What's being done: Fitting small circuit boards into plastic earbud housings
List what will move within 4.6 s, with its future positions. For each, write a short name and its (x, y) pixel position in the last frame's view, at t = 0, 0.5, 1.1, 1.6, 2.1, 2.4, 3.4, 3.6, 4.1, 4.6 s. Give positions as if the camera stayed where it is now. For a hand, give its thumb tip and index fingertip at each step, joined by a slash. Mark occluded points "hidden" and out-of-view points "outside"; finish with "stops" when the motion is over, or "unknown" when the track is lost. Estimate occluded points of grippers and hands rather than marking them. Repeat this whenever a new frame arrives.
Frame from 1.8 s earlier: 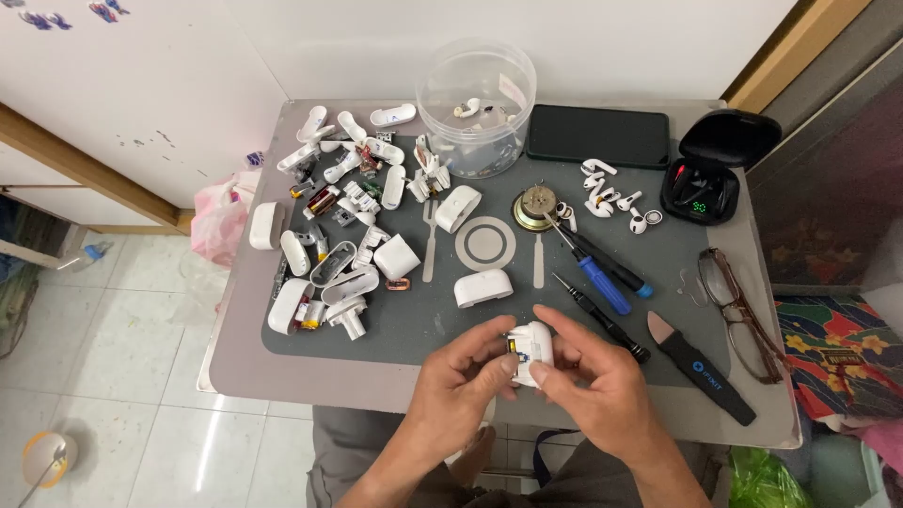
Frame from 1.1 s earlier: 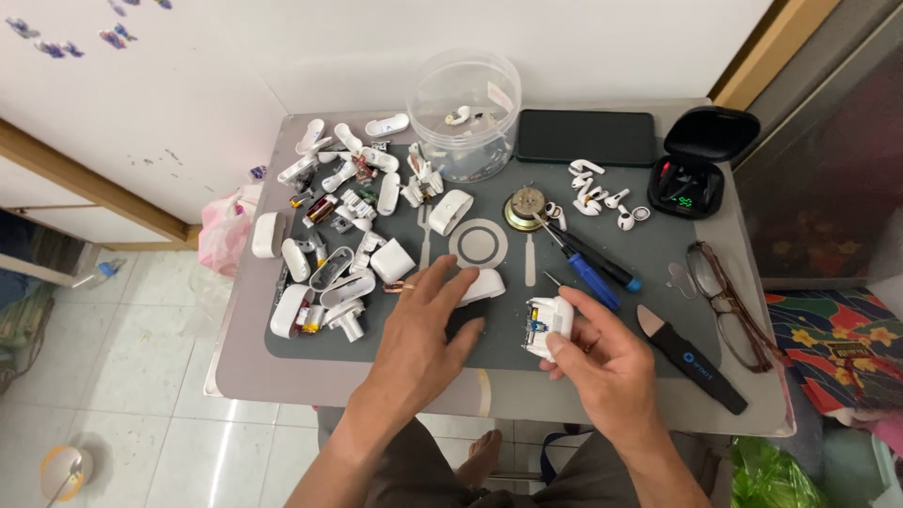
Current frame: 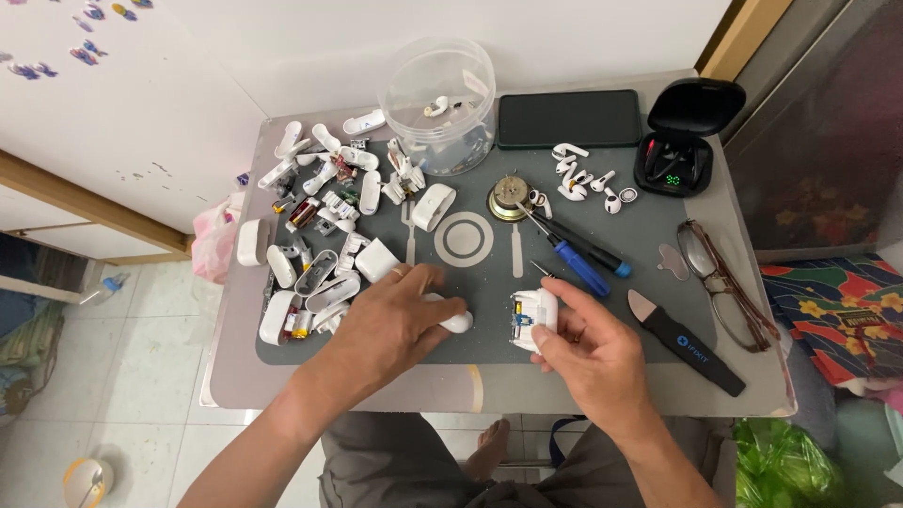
white charging case insert with lid and circuit board: (533, 319) (536, 319) (538, 317) (550, 310) (560, 306) (564, 305) (571, 307) (559, 311) (493, 316) (496, 311)
white charging case shell: (453, 317) (442, 309) (444, 300) (514, 301) (531, 295) (533, 294) (553, 295) (547, 296) (492, 300) (492, 297)
left hand: (447, 323)/(461, 315) (462, 354)/(453, 333) (435, 321)/(442, 276) (517, 327)/(503, 275) (535, 316)/(524, 273) (534, 321)/(519, 271) (573, 329)/(544, 272) (562, 332)/(540, 270) (489, 338)/(497, 277) (488, 332)/(491, 275)
right hand: (538, 333)/(545, 284) (539, 334)/(544, 285) (544, 332)/(549, 282) (554, 328)/(561, 272) (560, 323)/(566, 269) (562, 321)/(568, 267) (585, 308)/(580, 261) (574, 314)/(563, 269) (504, 324)/(495, 277) (504, 320)/(499, 280)

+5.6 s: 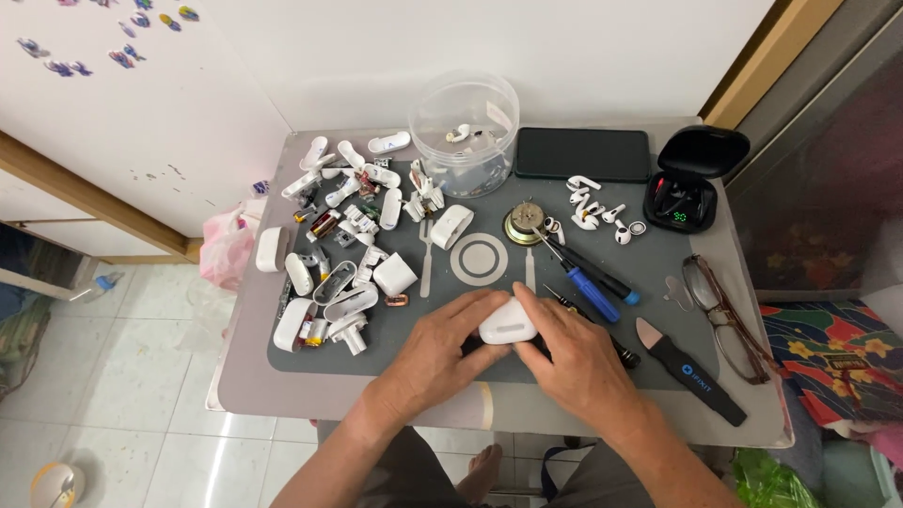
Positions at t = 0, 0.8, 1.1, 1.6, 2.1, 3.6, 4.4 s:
white charging case insert with lid and circuit board: (508, 326) (512, 329) (507, 336) (504, 356) (511, 360) (520, 352) (506, 352)
white charging case shell: (505, 313) (515, 345) (515, 356) (506, 372) (513, 372) (508, 361) (521, 358)
left hand: (509, 348)/(509, 294) (485, 314)/(470, 357) (478, 306)/(472, 366) (481, 319)/(447, 364) (493, 347)/(487, 372) (514, 374)/(500, 374) (489, 351)/(478, 384)
right hand: (519, 336)/(518, 284) (518, 356)/(518, 328) (519, 372)/(521, 328) (507, 389)/(507, 351) (512, 380)/(509, 345) (516, 393)/(533, 308) (506, 397)/(532, 313)

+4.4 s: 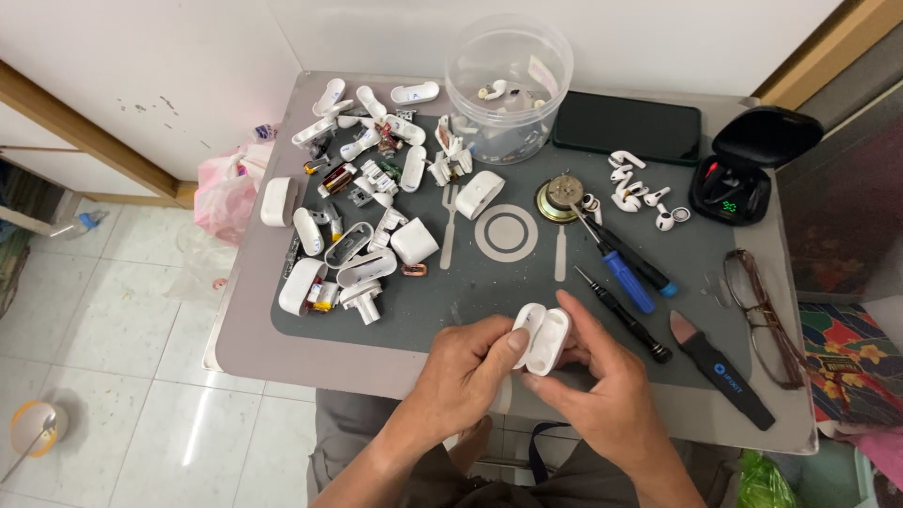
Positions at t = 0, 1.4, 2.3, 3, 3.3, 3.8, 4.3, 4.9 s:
left hand: (523, 335)/(505, 367) (538, 357)/(544, 325) (538, 361)/(545, 318) (508, 342)/(519, 307) (529, 363)/(529, 311) (533, 360)/(532, 306) (519, 348)/(520, 295) (543, 371)/(528, 294)
right hand: (527, 381)/(562, 295) (534, 377)/(556, 308) (572, 361)/(570, 307) (573, 365)/(565, 315) (568, 359)/(564, 310) (564, 368)/(567, 308) (562, 365)/(574, 302) (569, 367)/(576, 304)

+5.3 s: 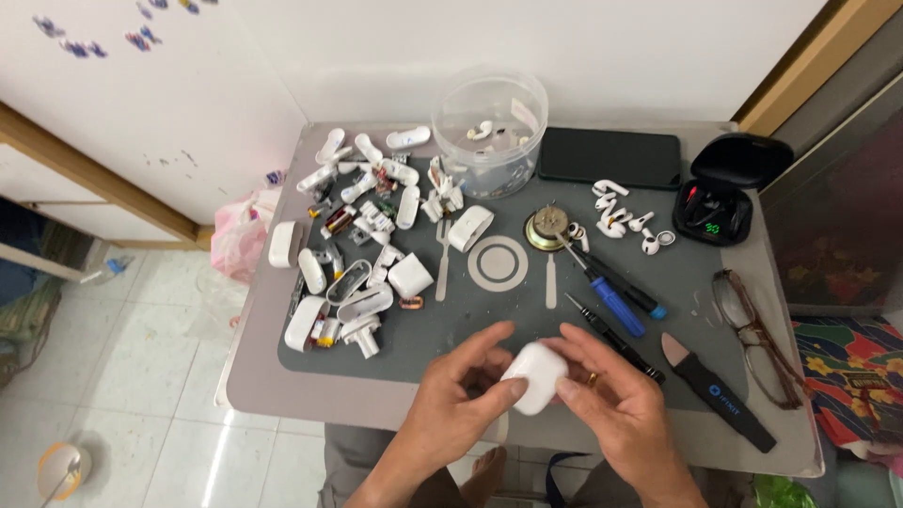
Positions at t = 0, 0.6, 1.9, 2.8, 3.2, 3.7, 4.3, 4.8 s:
white charging case insert with lid and circuit board: (525, 371) (446, 157) (481, 160) stops
white charging case shell: (540, 380) (459, 166) (479, 169) stops
white charging case shell: (305, 322) hidden (315, 313) (297, 323) (272, 329) (508, 371) (511, 362) (516, 358)
left hand: (519, 383)/(514, 328) (438, 178)/(431, 142) (307, 320)/(292, 297) (296, 337)/(290, 310) (262, 342)/(267, 325) (494, 372)/(507, 353) (490, 384)/(504, 357) (487, 374)/(512, 363)
right hand: (564, 384)/(563, 329) (566, 388)/(561, 332) (676, 455)/(621, 387) (546, 364)/(530, 354) (539, 398)/(520, 368) (519, 391)/(516, 351) (523, 379)/(518, 355) (536, 365)/(526, 352)

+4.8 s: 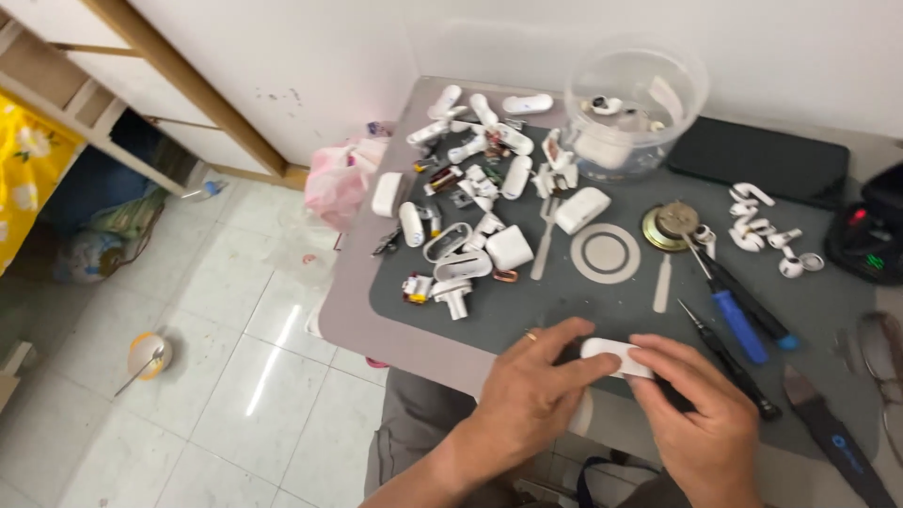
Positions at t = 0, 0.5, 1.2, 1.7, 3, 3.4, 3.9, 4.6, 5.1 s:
white charging case shell: (617, 357) (613, 366) (612, 370) (614, 372) (601, 371) (612, 373) stops
small black circuit board: (387, 241) (387, 241) (381, 244) (382, 252) (393, 277) (605, 369) (606, 369) (606, 371) (590, 351)
left hand: (580, 366)/(614, 361) (527, 369)/(553, 349) (372, 257)/(373, 248) (363, 262)/(374, 255) (377, 278)/(391, 283) (584, 353)/(596, 349) (585, 351)/(596, 345) (582, 355)/(594, 352) (563, 346)/(571, 335)
right hand: (635, 369)/(627, 353) (624, 370)/(621, 349) (614, 372)/(616, 346) (615, 370)/(618, 345) (587, 393)/(582, 352) (620, 395)/(624, 361) (630, 388)/(631, 369) (634, 386)/(633, 369) (655, 371)/(647, 348)

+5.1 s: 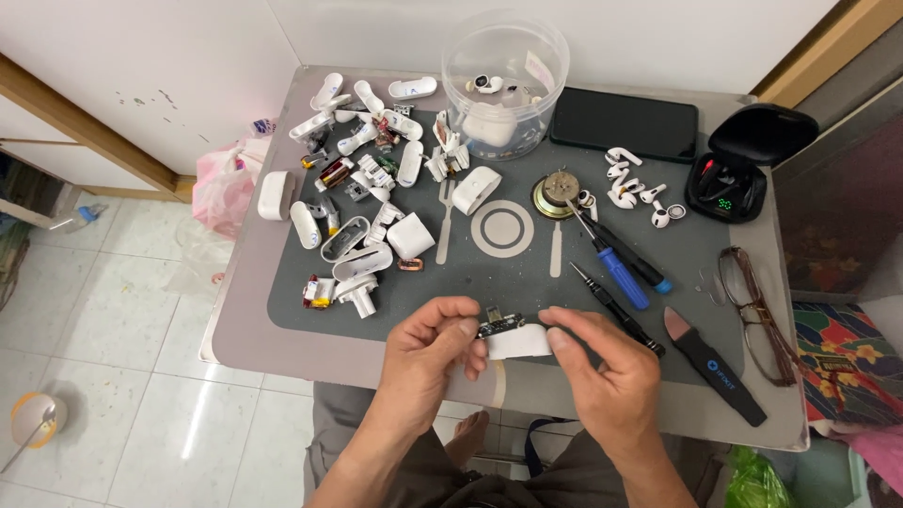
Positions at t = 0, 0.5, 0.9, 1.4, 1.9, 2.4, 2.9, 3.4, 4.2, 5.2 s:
small black circuit board: (501, 325) (278, 270) (290, 284) (286, 289) (286, 289) (286, 289) (286, 289) (286, 289) hidden hidden
white charging case shell: (275, 195) (275, 195) (275, 195) (274, 185) (281, 220) (263, 221) (262, 225) (254, 216) (277, 217) (277, 217)
left hand: (473, 324)/(479, 312) (261, 301)/(258, 282) (264, 284)/(269, 273) (286, 183)/(269, 162) (290, 223)/(272, 182) (273, 223)/(235, 185) (245, 226)/(242, 202) (255, 215)/(248, 205) (361, 270)/(359, 258) (360, 259)/(355, 250)
right hand: (556, 333)/(548, 313) (551, 334)/(543, 314) (551, 331)/(544, 309) (558, 332)/(551, 307) (572, 317)/(560, 304) (561, 323)/(549, 306) (558, 323)/(547, 309) (556, 323)/(544, 311) (553, 328)/(541, 315) (527, 352)/(512, 323)

